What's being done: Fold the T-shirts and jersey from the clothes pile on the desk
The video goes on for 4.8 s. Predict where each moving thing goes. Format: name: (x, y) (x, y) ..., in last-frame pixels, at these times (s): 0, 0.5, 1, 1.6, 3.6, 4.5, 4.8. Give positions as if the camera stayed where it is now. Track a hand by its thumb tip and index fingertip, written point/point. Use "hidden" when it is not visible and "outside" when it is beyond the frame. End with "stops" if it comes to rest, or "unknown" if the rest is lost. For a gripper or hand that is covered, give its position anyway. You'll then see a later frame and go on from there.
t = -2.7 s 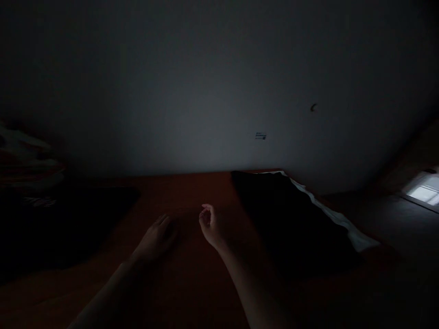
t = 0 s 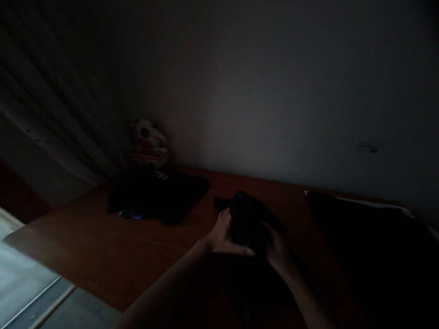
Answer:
plain black T-shirt: (250, 245) (236, 223) (122, 174) (135, 209) stops
black jersey with white collar: hidden hidden hidden hidden (414, 281) (282, 261) (260, 258)
left hand: (250, 247)/(243, 210) (225, 220)/(221, 209) (138, 185)/(128, 163) (176, 196)/(170, 175) (249, 229)/(247, 230) (257, 241)/(251, 207) (255, 251)/(244, 200)
right hand: (257, 237)/(252, 224) (279, 224)/(284, 221) unknown

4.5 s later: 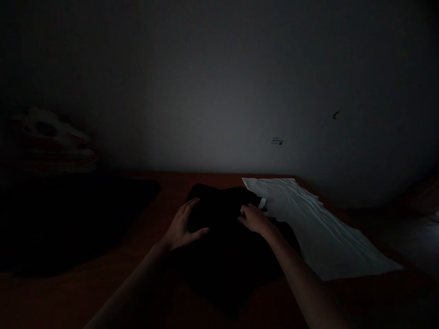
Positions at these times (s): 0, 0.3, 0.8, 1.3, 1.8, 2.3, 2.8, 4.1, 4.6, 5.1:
black jersey with white collar: (230, 239) (211, 244) (205, 222) (207, 246) (195, 225) outside (79, 210) stops
white T-shirt with dark print: (316, 228) (316, 228) (316, 228) (316, 228) (316, 228) (316, 228) (316, 228) (309, 228) (290, 229) (208, 242)
left hand: (207, 230)/(200, 200) (207, 239)/(194, 195) (166, 204)/(160, 191) (199, 248)/(198, 206) (182, 229)/(180, 202) outside (64, 202)/(14, 183) (197, 219)/(196, 220) (198, 222)/(199, 221) (192, 215)/(193, 210)
right hand: (238, 223)/(238, 216) (209, 199)/(208, 200) (234, 200)/(234, 198) (212, 222)/(207, 210) (234, 206)/(237, 204) (229, 210)/(232, 209) (230, 211)/(233, 208) (290, 207)/(292, 210) (281, 216)/(281, 219) (192, 233)/(195, 232)

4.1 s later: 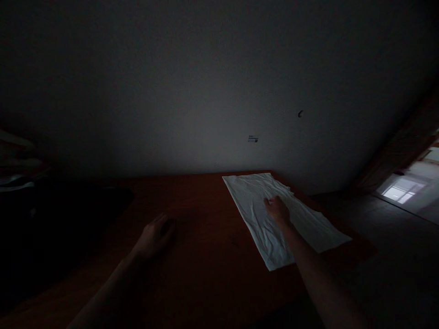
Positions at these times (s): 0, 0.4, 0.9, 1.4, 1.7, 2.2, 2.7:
white T-shirt with dark print: (281, 218) (265, 221) (176, 248) (170, 244) (162, 248) (168, 251) (163, 257)
left hand: (174, 225)/(174, 226) (175, 227)/(177, 226) (169, 221)/(170, 216) (174, 227)/(175, 220) (169, 214)/(178, 217) (177, 219)/(179, 222) (175, 221)/(172, 212)
right hand: (266, 200)/(268, 202) (259, 209)/(259, 212) (170, 239)/(173, 238) unknown

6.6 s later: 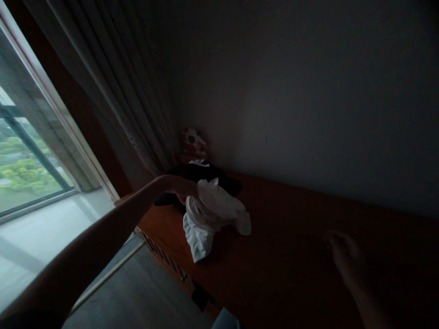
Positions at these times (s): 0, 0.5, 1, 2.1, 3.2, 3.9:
white T-shirt with dark print: (211, 213) (216, 215) (193, 158) (187, 170) stops
left hand: (200, 171)/(200, 169) (211, 206)/(207, 191) (184, 178)/(181, 166) (273, 227)/(272, 218) (270, 232)/(274, 219) (262, 218)/(265, 213)
right hand: (326, 233)/(328, 232) (321, 234)/(322, 232) (320, 234)/(320, 233) (298, 235)/(308, 226) (303, 236)/(306, 228) (303, 237)/(306, 228)

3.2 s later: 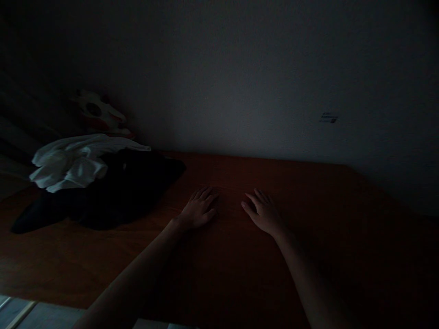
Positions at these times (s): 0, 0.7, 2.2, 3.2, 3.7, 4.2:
white T-shirt with dark print: (77, 162) (77, 162) (77, 162) (77, 162) (82, 160) (88, 128)
left hand: (214, 210)/(218, 196) (206, 199)/(209, 192) (204, 194)/(203, 188) (199, 192)/(199, 184) (99, 143)/(75, 133) (75, 72)/(87, 83)

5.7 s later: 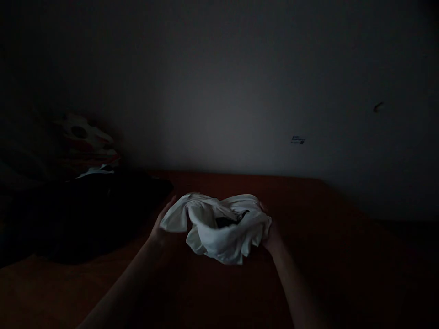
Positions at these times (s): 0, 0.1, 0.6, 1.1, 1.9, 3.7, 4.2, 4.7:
white T-shirt with dark print: (219, 228) (229, 224) (229, 232) (223, 210) (219, 215) (227, 242) (219, 243) (212, 246)
left hand: (177, 199)/(186, 203) (171, 196)/(184, 199) (207, 231)/(209, 219) (162, 199)/(158, 198) (205, 230)/(203, 217) (213, 235)/(210, 216) (182, 207)/(181, 202) (180, 202)/(184, 208)
right hand: (260, 203)/(249, 207) (258, 202)/(254, 203) (239, 220)/(241, 217) (288, 205)/(286, 209) (235, 225)/(233, 231) unknown

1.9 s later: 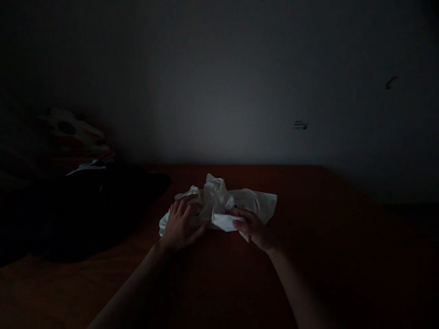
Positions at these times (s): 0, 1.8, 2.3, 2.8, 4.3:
white T-shirt with dark print: (218, 207) (227, 234) (219, 235) (213, 239) (214, 235)
left hand: (204, 223)/(202, 210) (213, 227)/(209, 208) (177, 200)/(177, 195) (176, 196)/(181, 202) unknown

